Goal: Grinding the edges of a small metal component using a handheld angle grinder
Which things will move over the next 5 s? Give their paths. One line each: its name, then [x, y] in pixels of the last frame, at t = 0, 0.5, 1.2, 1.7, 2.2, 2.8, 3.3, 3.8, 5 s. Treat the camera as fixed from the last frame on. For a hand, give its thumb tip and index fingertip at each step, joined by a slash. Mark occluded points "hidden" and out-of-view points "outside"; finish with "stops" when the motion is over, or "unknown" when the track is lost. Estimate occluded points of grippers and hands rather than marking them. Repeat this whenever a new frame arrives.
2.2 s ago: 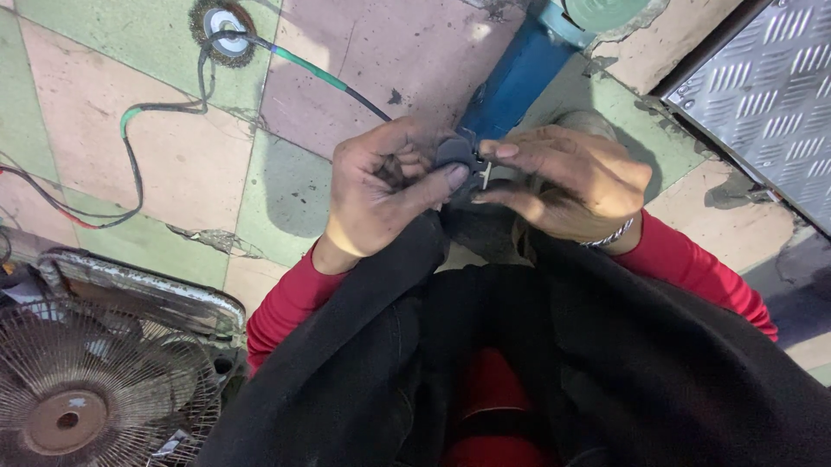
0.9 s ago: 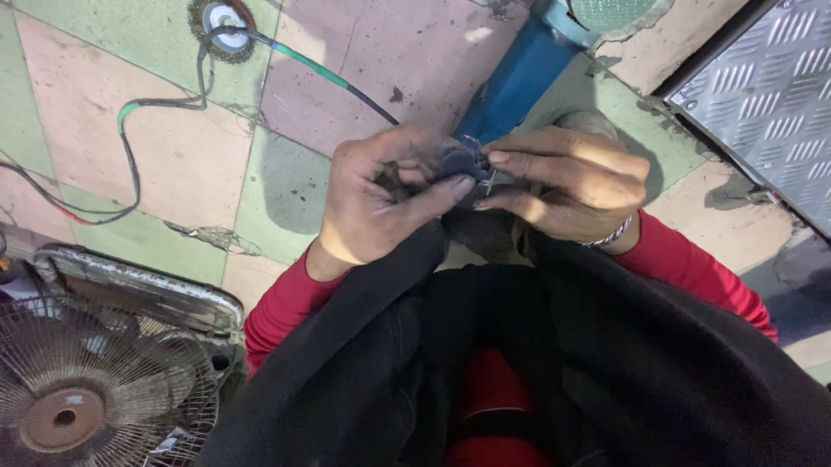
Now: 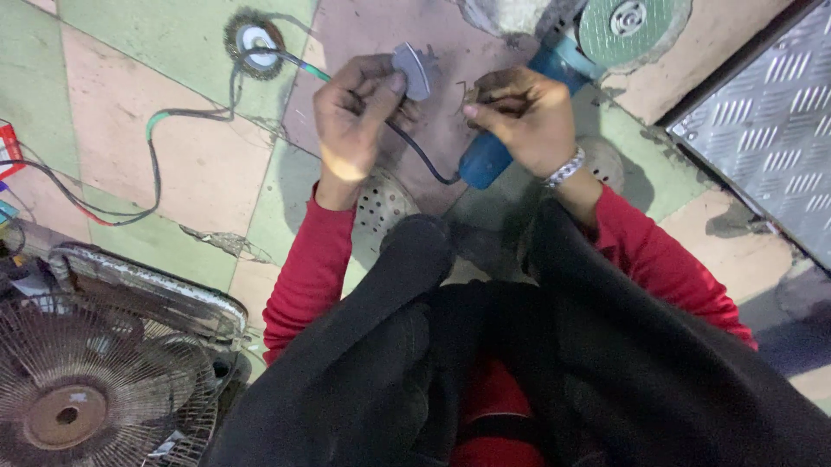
blue angle grinder with green disc: [552, 75] [550, 82] [612, 115] [594, 106] [521, 165] [502, 168] [492, 172] stops
small gray brake pad: [412, 71] [429, 94] [516, 137] [470, 126] [390, 89] [404, 99] stops
metal spring clip: [470, 97] [406, 36] stops
left hand: [399, 85]/[402, 68] [416, 99]/[420, 84] [529, 235]/[527, 143] [490, 245]/[487, 131] [385, 106]/[378, 80] [408, 113]/[400, 88] stops
right hand: [469, 108]/[491, 103] [517, 117]/[585, 80] [626, 130]/[591, 69] [606, 118]/[584, 81] [514, 205]/[522, 153] [504, 205]/[509, 143] [499, 209]/[504, 138] [500, 206]/[503, 148] [497, 210]/[503, 144]

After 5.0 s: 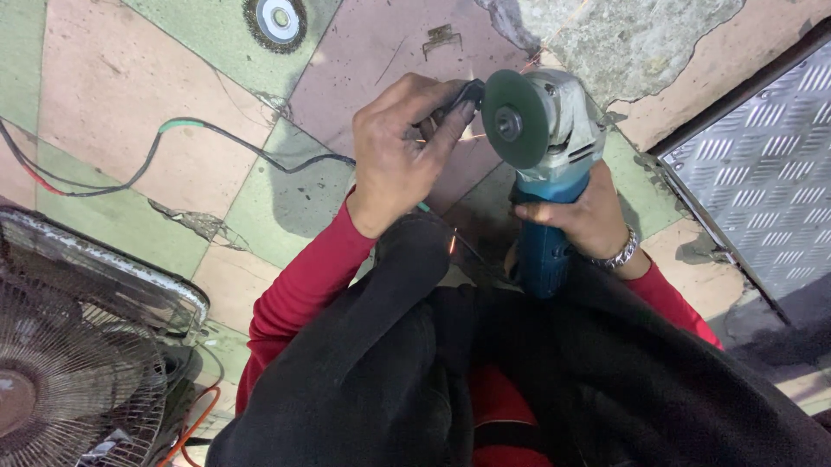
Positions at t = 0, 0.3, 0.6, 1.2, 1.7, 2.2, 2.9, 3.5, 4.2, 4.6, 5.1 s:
blue angle grinder with green disc: [551, 179] [561, 174] [570, 173] [580, 147] [581, 148] [592, 144] [592, 148] [598, 150] [623, 152] [584, 152] [580, 153]
small gray brake pad: [464, 99] [460, 81] [454, 55] [478, 68] [478, 87] [477, 90] [473, 96] [479, 96] [472, 74] [492, 58] [495, 58]
left hand: [465, 109]/[467, 88] [463, 90]/[458, 69] [447, 84]/[437, 43] [468, 84]/[459, 56] [464, 102]/[446, 88] [468, 107]/[452, 96] [465, 112]/[447, 101] [470, 110]/[452, 97] [454, 87]/[447, 82] [468, 74]/[467, 68] [473, 75]/[470, 60]
right hand: [524, 217]/[533, 154] [533, 215]/[537, 170] [529, 212]/[539, 161] [523, 186]/[566, 141] [531, 196]/[592, 149] [529, 193]/[591, 138] [529, 199]/[586, 142] [529, 200]/[586, 147] [546, 202]/[585, 157] [525, 193]/[537, 146] [523, 192]/[530, 146]

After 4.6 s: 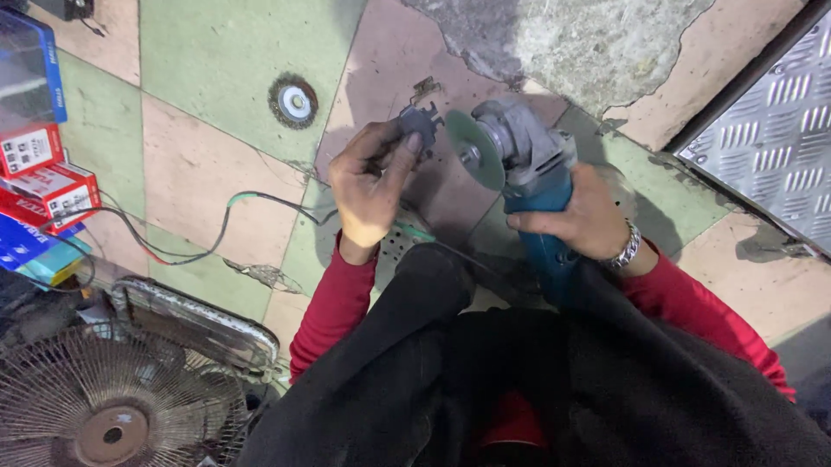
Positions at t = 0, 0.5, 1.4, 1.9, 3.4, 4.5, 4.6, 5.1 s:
blue angle grinder with green disc: [536, 185] [518, 190] [516, 190] [520, 190] [550, 117] [535, 122] stops
small gray brake pad: [417, 127] [421, 125] [424, 132] [432, 143] [392, 71] [388, 70] [392, 74] [376, 89]
metal spring clip: [426, 88] [426, 88] [426, 88] [426, 88] [426, 88] [439, 108] [443, 113] [442, 119]
left hand: [413, 138]/[413, 133] [419, 137]/[415, 126] [426, 139]/[420, 127] [431, 147]/[428, 133] [511, 223]/[538, 194] [393, 84]/[381, 48] [389, 90]/[379, 48] [385, 95]/[382, 84]
right hand: [509, 224]/[520, 177] [502, 225]/[510, 179] [498, 228]/[508, 193] [502, 227]/[512, 187] [556, 117]/[540, 111] [443, 111]/[450, 100] [444, 113]/[446, 95] [427, 150]/[438, 93]

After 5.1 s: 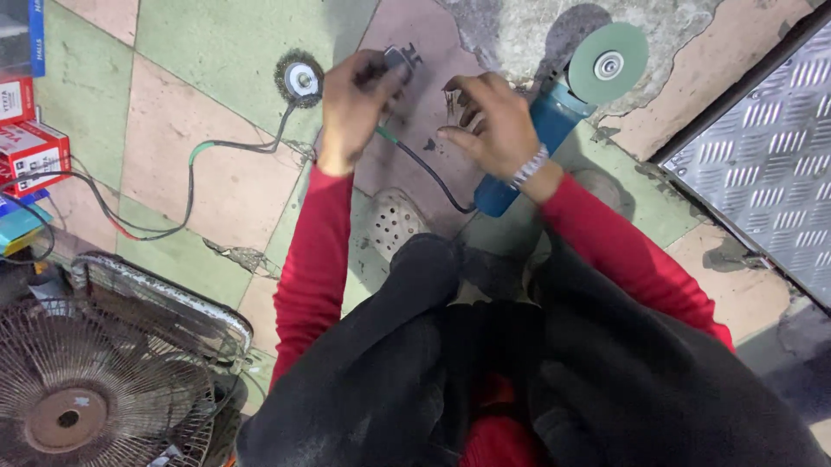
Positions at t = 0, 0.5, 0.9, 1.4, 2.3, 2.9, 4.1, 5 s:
small gray brake pad: [400, 65] [450, 130] [447, 129] [454, 134] [454, 134] [463, 140] stops
metal spring clip: [453, 106] [481, 124] [475, 127] [480, 137] [472, 141] [487, 147] [485, 153] [488, 143]
left hand: [403, 74]/[400, 64] [448, 152]/[450, 122] [445, 153]/[442, 118] [450, 159]/[443, 121] [457, 156]/[437, 94] [461, 157]/[450, 129] [461, 161]/[454, 129] [467, 156]/[452, 120]
right hand: [437, 135]/[454, 79] [462, 162]/[493, 78] [480, 150]/[496, 126] [480, 164]/[495, 134] [477, 168]/[486, 136] [505, 150]/[492, 143] [504, 150]/[486, 149] [503, 148]/[488, 150]

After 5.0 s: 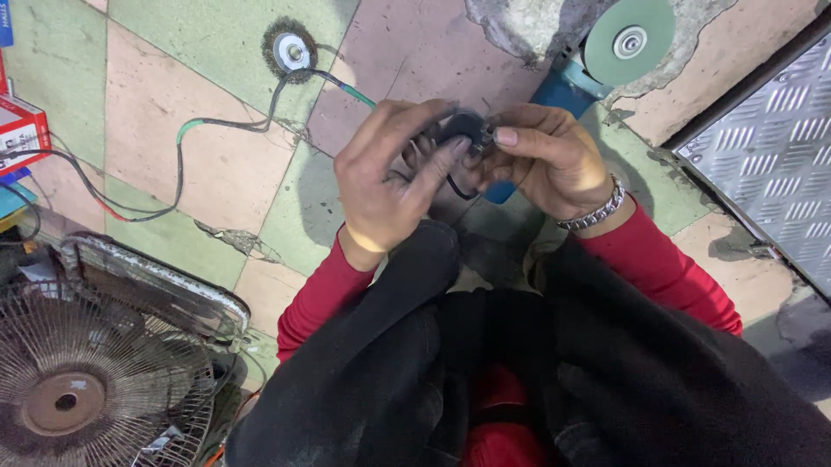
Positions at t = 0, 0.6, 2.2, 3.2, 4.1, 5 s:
small gray brake pad: [464, 132] [472, 124] outside stops
metal spring clip: [488, 136] [484, 129] [824, 23] [689, 84] [686, 101] [675, 101]
small dark brake pad with brown lining: hidden hidden hidden [747, 89] [750, 103] [728, 103]
right hand: [505, 135]/[488, 137] [497, 149]/[506, 108] outside [679, 152]/[775, 100] [683, 158]/[763, 133] [678, 150]/[747, 132]

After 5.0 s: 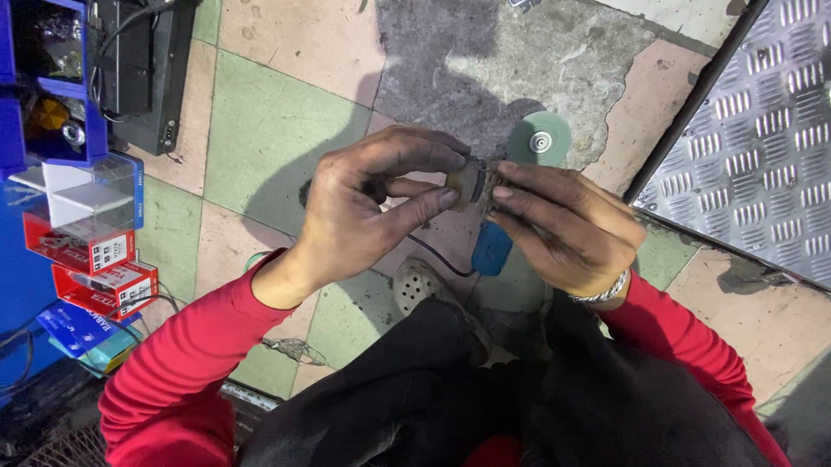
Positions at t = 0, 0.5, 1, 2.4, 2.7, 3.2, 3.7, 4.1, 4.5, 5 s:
blue angle grinder with green disc: [512, 195] [512, 195] [512, 195] [521, 183] [533, 215] [497, 238] stops
metal spring clip: [488, 185] [582, 171] [597, 170] [586, 164] stops
small dark brake pad with brown lining: [465, 183] [453, 172] [421, 152] hidden [420, 213] [386, 175] [398, 183] stops
left hand: [449, 200]/[454, 163] [442, 184]/[448, 154] [405, 157]/[407, 143] [497, 291]/[487, 250] [425, 225]/[427, 210] [381, 178]/[376, 164] [394, 183]/[388, 171] [393, 186]/[390, 175] stops
right hand: [488, 211]/[502, 194] [580, 155]/[602, 140] [589, 177]/[610, 165] [501, 195]/[513, 163] [503, 233]/[523, 185] [488, 270]/[490, 221] [486, 273]/[489, 217] [488, 270]/[490, 214] [485, 268]/[485, 217] [485, 269]/[486, 220]

